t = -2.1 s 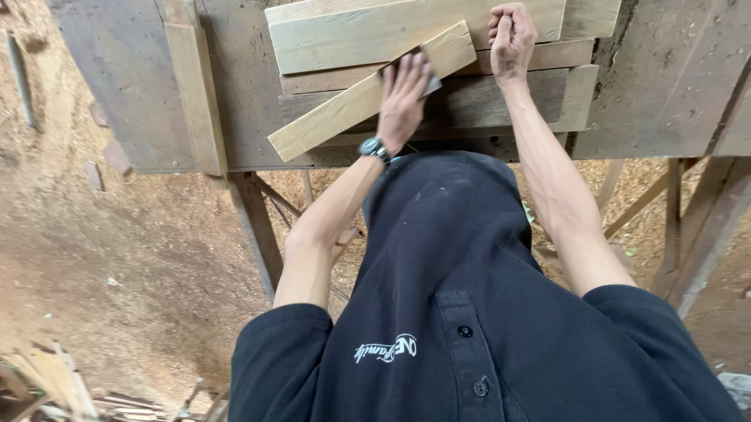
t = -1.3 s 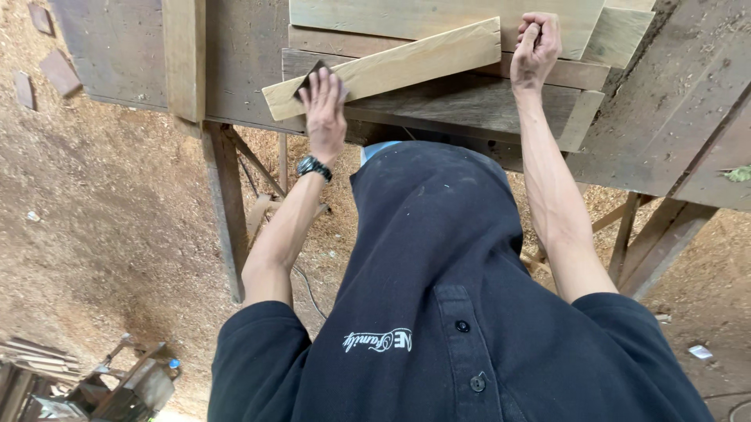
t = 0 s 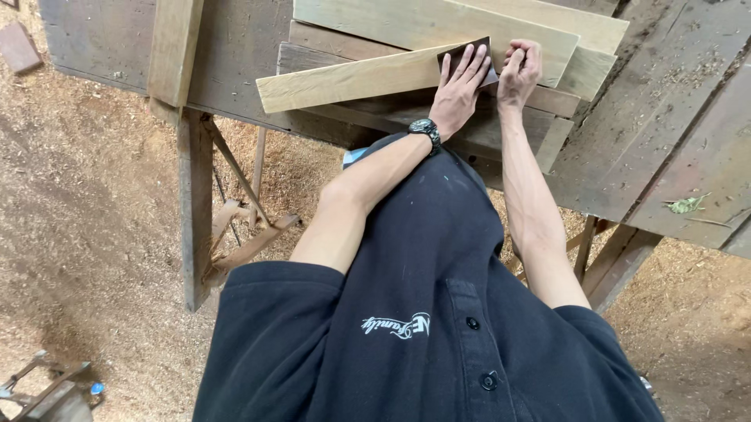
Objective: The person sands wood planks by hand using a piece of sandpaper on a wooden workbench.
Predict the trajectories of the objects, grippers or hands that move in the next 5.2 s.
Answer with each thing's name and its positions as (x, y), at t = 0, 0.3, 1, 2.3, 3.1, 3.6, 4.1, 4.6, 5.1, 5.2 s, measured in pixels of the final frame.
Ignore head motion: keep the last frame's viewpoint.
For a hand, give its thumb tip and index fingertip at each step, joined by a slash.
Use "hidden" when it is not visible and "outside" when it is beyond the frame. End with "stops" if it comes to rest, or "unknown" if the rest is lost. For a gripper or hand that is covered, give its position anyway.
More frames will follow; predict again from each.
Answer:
dark square of sandpaper: (467, 63) (376, 75) (446, 55) (464, 58) (415, 59) (323, 83) (404, 77) (342, 87) (427, 98) (443, 107)
left hand: (477, 87)/(488, 59) (388, 85)/(395, 65) (460, 73)/(468, 46) (475, 78)/(483, 55) (431, 74)/(432, 50) (338, 93)/(343, 74) (421, 89)/(421, 66) (356, 100)/(358, 78) (425, 114)/(443, 94) (439, 124)/(461, 105)

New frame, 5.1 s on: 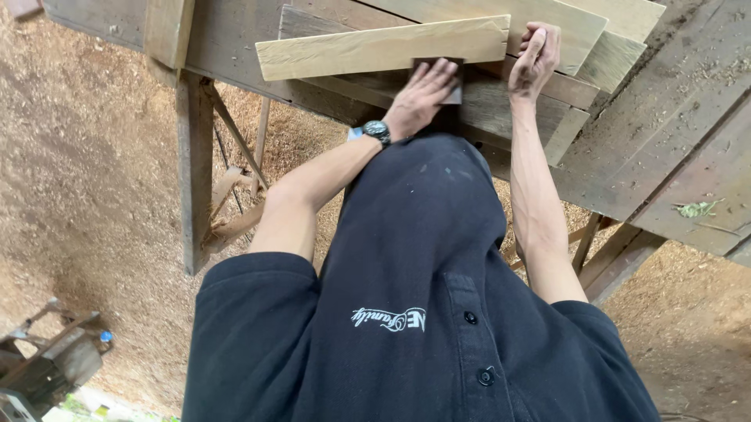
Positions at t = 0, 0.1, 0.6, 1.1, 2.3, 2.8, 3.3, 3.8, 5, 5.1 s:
dark square of sandpaper: (438, 80) (454, 90) (309, 59) (456, 32) (455, 60) outside outside (420, 8) (440, 43) outside
narrow light wood plank: (384, 49) (384, 49) (384, 49) (384, 49) (407, 29) (428, 34) (425, 34) stops
left hand: (433, 97)/(454, 76) (447, 108)/(472, 89) (326, 67)/(322, 47) (467, 55)/(476, 24) (453, 78)/(470, 59) outside (403, 16)/outside (419, 34)/(439, 6) (428, 65)/(443, 45) outside
right hand: (543, 32)/(527, 29) (548, 32)/(532, 28) (544, 32)/(529, 30) (541, 25)/(525, 24) (453, 124)/(494, 89) (457, 123)/(497, 98) (455, 128)/(494, 101) stops

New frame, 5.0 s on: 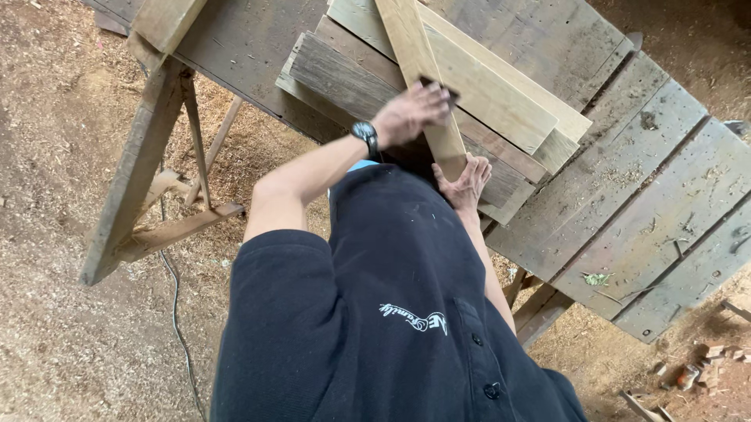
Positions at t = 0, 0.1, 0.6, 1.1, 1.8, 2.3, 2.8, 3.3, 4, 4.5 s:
dark square of sandpaper: (437, 95) (398, 13) (421, 96) (396, 16) (427, 118) (430, 125) (432, 132) outside (403, 46) (393, 2)
left hand: (422, 109)/(439, 97) (402, 38)/(412, 20) (421, 116)/(434, 96) (398, 40)/(413, 18) (422, 137)/(438, 119) (384, 5)/outside (420, 152)/(441, 139) (382, 4)/outside (405, 67)/(414, 50) (400, 24)/(406, 4)

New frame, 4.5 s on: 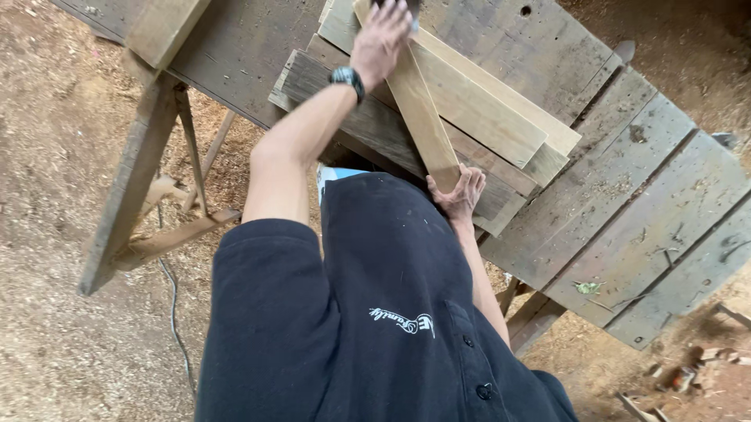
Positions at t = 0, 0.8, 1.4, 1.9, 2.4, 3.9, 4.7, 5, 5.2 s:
dark square of sandpaper: (395, 12) (400, 47) (404, 73) (379, 56) (355, 40) (334, 9) (331, 21) (327, 5) (311, 24)
narrow light wood plank: (412, 95) (409, 95) (412, 94) (411, 85) (395, 98) (395, 101) (393, 101) (391, 94) (382, 106)

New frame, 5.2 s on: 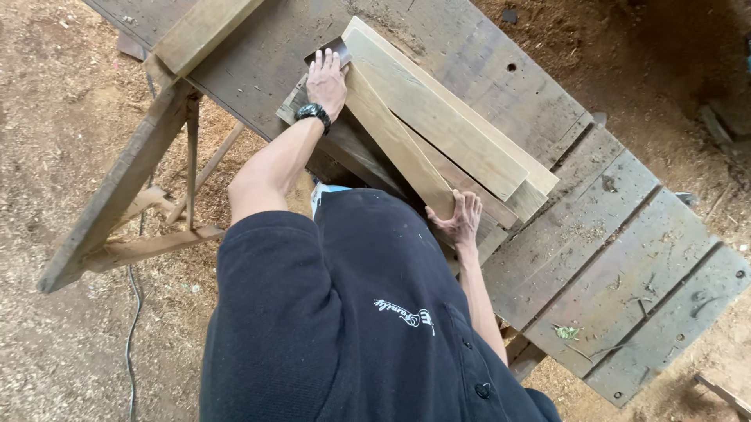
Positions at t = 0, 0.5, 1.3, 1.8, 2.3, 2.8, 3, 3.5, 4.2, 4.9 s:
dark square of sandpaper: (329, 57) (313, 79) (328, 69) (337, 75) (331, 71) (333, 66) (334, 64) (344, 61) (330, 63) (330, 73)
narrow light wood plank: (387, 136) (380, 148) (390, 142) (393, 146) (391, 146) (403, 136) (391, 142) (394, 139) (389, 140) (386, 149)
left hand: (344, 69)/(335, 53) (323, 95)/(316, 73) (345, 67)/(335, 60) (351, 90)/(344, 70) (347, 79)/(337, 64) (368, 55)/(367, 47) (351, 70)/(341, 56) (354, 66)/(351, 58) (344, 78)/(334, 59) (343, 84)/(335, 67)

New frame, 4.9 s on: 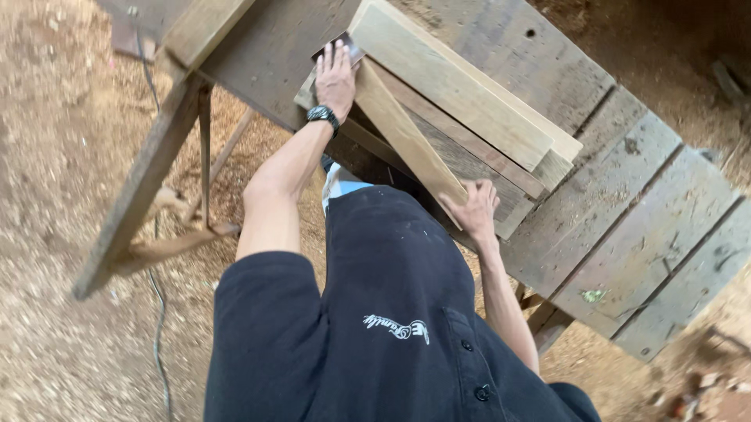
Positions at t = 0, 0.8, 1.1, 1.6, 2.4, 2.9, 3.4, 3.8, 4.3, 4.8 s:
dark square of sandpaper: (338, 53) (363, 47) (365, 46) (345, 42) (332, 56) (344, 51) (355, 3) outside outside (353, 4)
narrow light wood plank: (399, 132) (561, 187) (561, 187) (407, 129) (377, 118) (379, 117) (387, 86) (392, 74) stops
left hand: (352, 64)/(343, 46) (376, 61)/(367, 42) (379, 60)/(371, 40) (354, 58)/(351, 38) (344, 73)/(341, 51) (354, 69)/(353, 47) (370, 19)/outside (371, 7)/outside (370, 17)/outside (355, 28)/(359, 2)
right hand: (439, 197)/(463, 181) outside outside/(601, 408) (399, 148)/(424, 125) (378, 151)/(399, 117) (373, 139)/(399, 111) (373, 103)/(406, 82) stops

